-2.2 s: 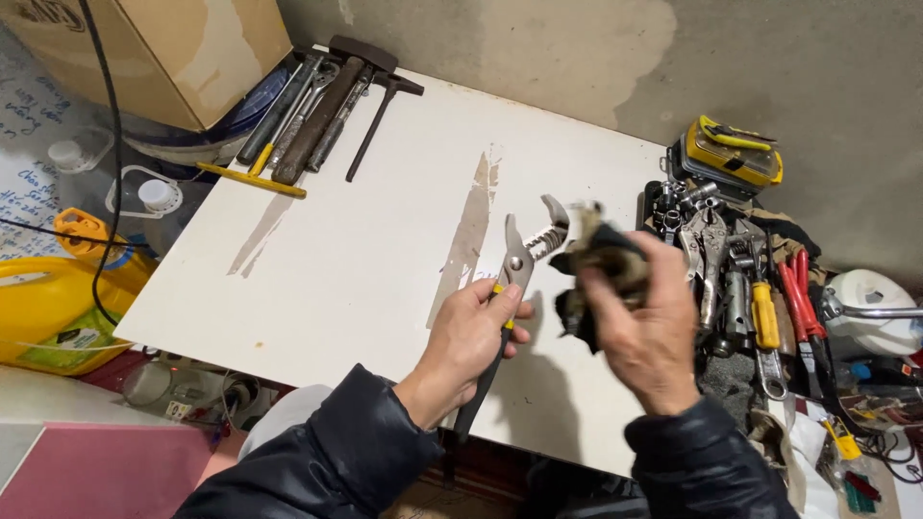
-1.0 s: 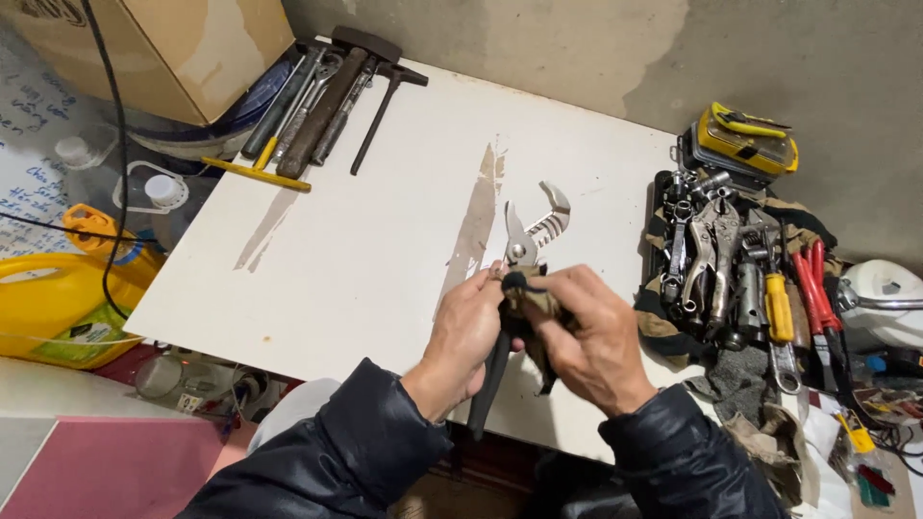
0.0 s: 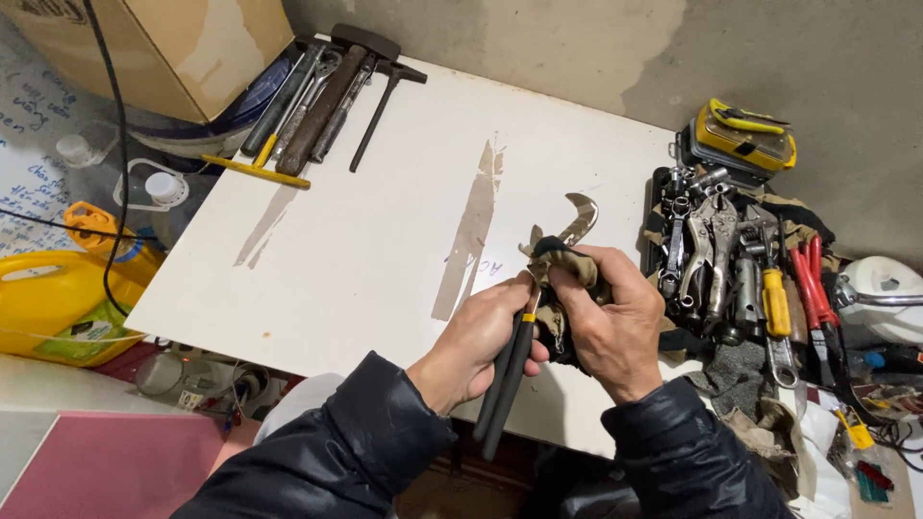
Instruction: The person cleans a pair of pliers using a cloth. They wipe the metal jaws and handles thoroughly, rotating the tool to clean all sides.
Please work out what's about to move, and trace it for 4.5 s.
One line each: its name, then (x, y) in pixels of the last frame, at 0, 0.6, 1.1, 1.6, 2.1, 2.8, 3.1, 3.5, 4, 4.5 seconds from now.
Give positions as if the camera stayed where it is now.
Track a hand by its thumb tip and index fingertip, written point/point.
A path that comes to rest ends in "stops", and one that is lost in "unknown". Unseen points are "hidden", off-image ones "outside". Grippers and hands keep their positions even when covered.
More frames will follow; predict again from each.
groove-joint pliers with black and yellow handles: (529, 311) (525, 306) (523, 307) (521, 294) (521, 316) (544, 310) (547, 307) (546, 311) (542, 314) (536, 332)
black and tan cloth: (565, 296) (554, 298) (546, 311) (583, 299) (555, 316) (576, 298) (619, 271) (598, 289) (597, 285) (595, 293)
left hand: (526, 281)/(544, 305) (522, 278)/(540, 298) (525, 286)/(541, 303) (509, 257)/(532, 270) (525, 269)/(548, 295) (547, 333)/(544, 286) (546, 335)/(545, 283) (548, 344)/(544, 285) (555, 353)/(527, 285) (565, 307)/(547, 305)
right hand: (550, 275)/(557, 259) (555, 280)/(558, 269) (539, 289)/(539, 282) (588, 273)/(595, 261) (558, 302)/(556, 289) (575, 268)/(579, 260) (638, 244)/(648, 230) (619, 251)/(622, 240) (609, 259)/(609, 245) (603, 270)/(617, 248)

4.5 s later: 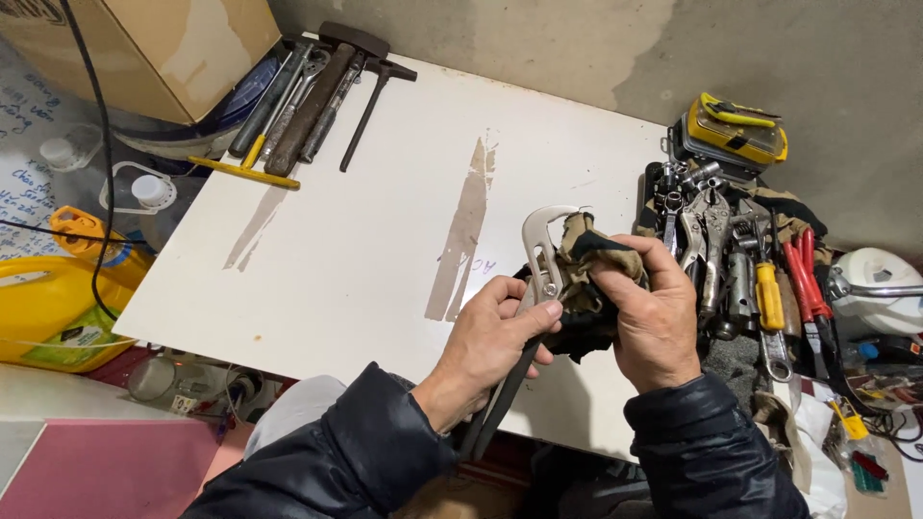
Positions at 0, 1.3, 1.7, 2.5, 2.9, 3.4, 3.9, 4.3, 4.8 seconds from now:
groove-joint pliers with black and yellow handles: (529, 329) (511, 314) (515, 315) (514, 321) (513, 331) (514, 337) (529, 336) stops
black and tan cloth: (588, 288) (558, 335) (560, 318) (582, 315) (553, 283) (552, 274) (574, 264) (572, 284) (561, 288)
left hand: (558, 303)/(540, 301) (530, 305)/(530, 271) (529, 319)/(535, 282) (534, 314)/(537, 289) (539, 312)/(537, 289) (544, 334)/(549, 317) (546, 340)/(553, 328) (552, 352)/(549, 325) (537, 347)/(539, 317)
right hand: (596, 265)/(610, 242) (565, 292)/(558, 269) (538, 295)/(539, 285) (571, 265)/(598, 251) (542, 300)/(557, 253) (542, 286)/(538, 257) (580, 255)/(571, 222) (578, 248)/(581, 239) (555, 267)/(560, 252)

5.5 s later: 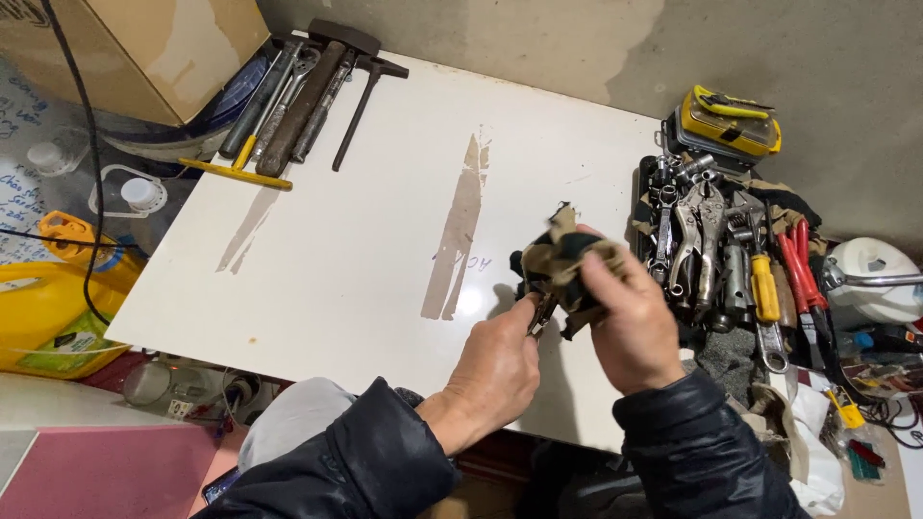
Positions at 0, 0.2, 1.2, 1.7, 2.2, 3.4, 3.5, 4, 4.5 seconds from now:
groove-joint pliers with black and yellow handles: (528, 332) (527, 336) (534, 335) (537, 338) (536, 341) (537, 348) (537, 350) (532, 349) (543, 348)
black and tan cloth: (567, 270) (555, 283) (589, 270) (565, 280) (625, 250) (574, 271) (585, 270) (570, 275) (593, 287)
left hand: (498, 337)/(494, 343) (527, 339)/(535, 342) (552, 328)/(558, 359) (550, 330)/(550, 359) (546, 315)/(560, 338) (556, 335)/(555, 364) (552, 333)/(552, 361) (552, 329)/(556, 353) (560, 315)/(577, 345)
right hand: (588, 259)/(578, 227) (566, 266)/(566, 246) (643, 243)/(624, 208) (583, 256)/(580, 238) (668, 230)/(639, 214) (583, 248)/(574, 229) (598, 238)/(593, 225) (571, 278)/(577, 246) (617, 256)/(588, 243)

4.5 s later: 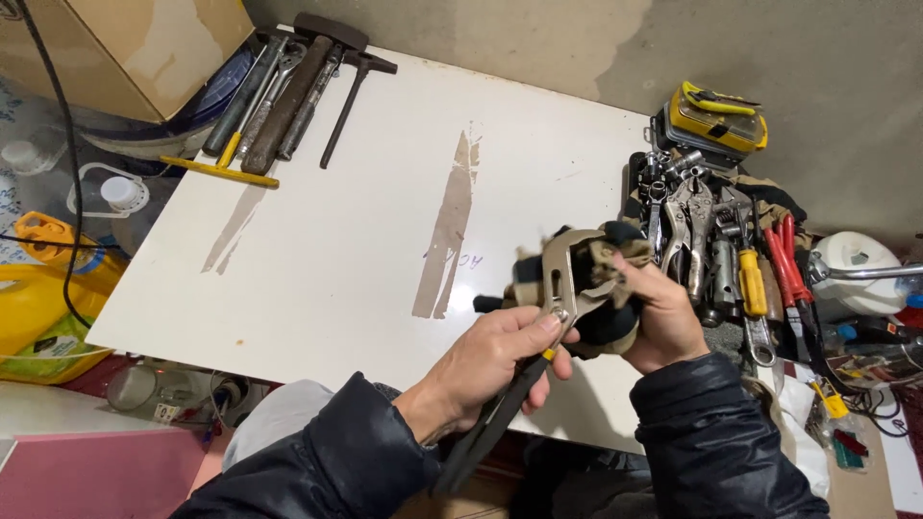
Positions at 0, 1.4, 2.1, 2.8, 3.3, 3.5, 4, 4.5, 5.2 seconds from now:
groove-joint pliers with black and yellow handles: (541, 347) (530, 342) (531, 341) (516, 336) (496, 359) (484, 365) (476, 357) (478, 351) (460, 305)
black and tan cloth: (590, 285) (596, 292) (599, 284) (639, 266) (542, 261) (558, 280) (583, 279) (590, 281) (551, 280)
left hand: (558, 314)/(574, 344) (551, 294)/(576, 338) (556, 294)/(555, 339) (555, 289)/(573, 338) (533, 296)/(574, 372) (529, 303)/(524, 363) (517, 297)/(518, 341) (529, 286)/(511, 334) (512, 293)/(487, 277)
right hand: (614, 254)/(584, 242) (597, 259)/(581, 247) (605, 255)/(593, 248) (692, 224)/(653, 211) (569, 260)/(553, 238) (567, 273)/(564, 242) (638, 226)/(585, 218) (634, 224)/(597, 220) (605, 256)/(571, 242)

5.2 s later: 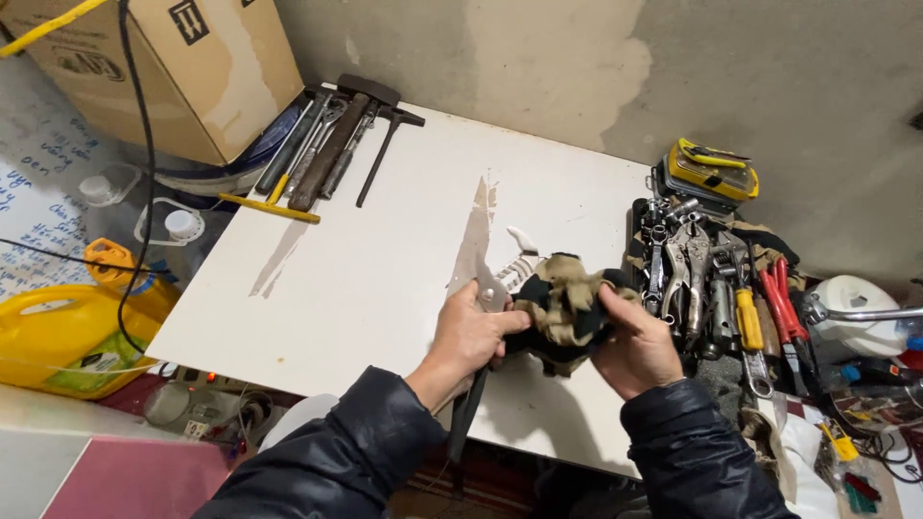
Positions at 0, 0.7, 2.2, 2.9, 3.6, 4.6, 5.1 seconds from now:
groove-joint pliers with black and yellow handles: (482, 329) (462, 300) (535, 317) (530, 322) (529, 325) (517, 319) (516, 325)
black and tan cloth: (562, 310) (536, 321) (575, 289) (568, 295) (575, 295) (558, 303) (559, 312)
left hand: (528, 319)/(506, 305) (503, 291)/(486, 276) (564, 283)/(560, 311) (559, 297)/(550, 308) (557, 309)/(544, 321) (551, 296)/(544, 309) (543, 304)/(543, 315)
right hand: (610, 289)/(580, 277) (593, 309)/(596, 306) (573, 270)/(569, 266) (568, 288)/(563, 271) (577, 282)/(572, 267) (573, 302)/(550, 268) (579, 294)/(547, 269)

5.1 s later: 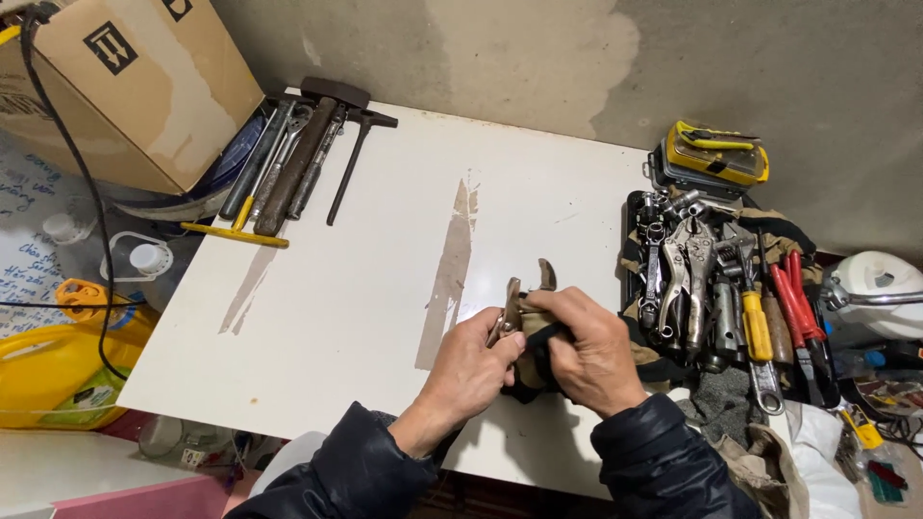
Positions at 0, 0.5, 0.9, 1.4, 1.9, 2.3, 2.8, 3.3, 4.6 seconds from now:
groove-joint pliers with black and yellow handles: (493, 359) (503, 358) (513, 368) (514, 374) (513, 368) (512, 370) (500, 358) (503, 363) (508, 369)
black and tan cloth: (538, 346) (558, 297) (574, 316) (574, 318) (573, 315) (569, 321) (540, 369) (611, 300) (607, 301)
left hand: (521, 335)/(523, 347) (536, 327)/(534, 348) (545, 333)/(542, 361) (547, 340)/(540, 369) (546, 340)/(541, 370) (548, 344)/(536, 368) (532, 318)/(531, 347) (534, 326)/(535, 351) (534, 324)/(528, 356)
right hand: (559, 324)/(522, 300) (577, 287)/(570, 253) (582, 294)/(571, 285) (574, 293)/(558, 281) (586, 310)/(570, 282) (578, 307)/(563, 283) (547, 390)/(534, 346) (610, 313)/(605, 258) (611, 264)/(591, 269)

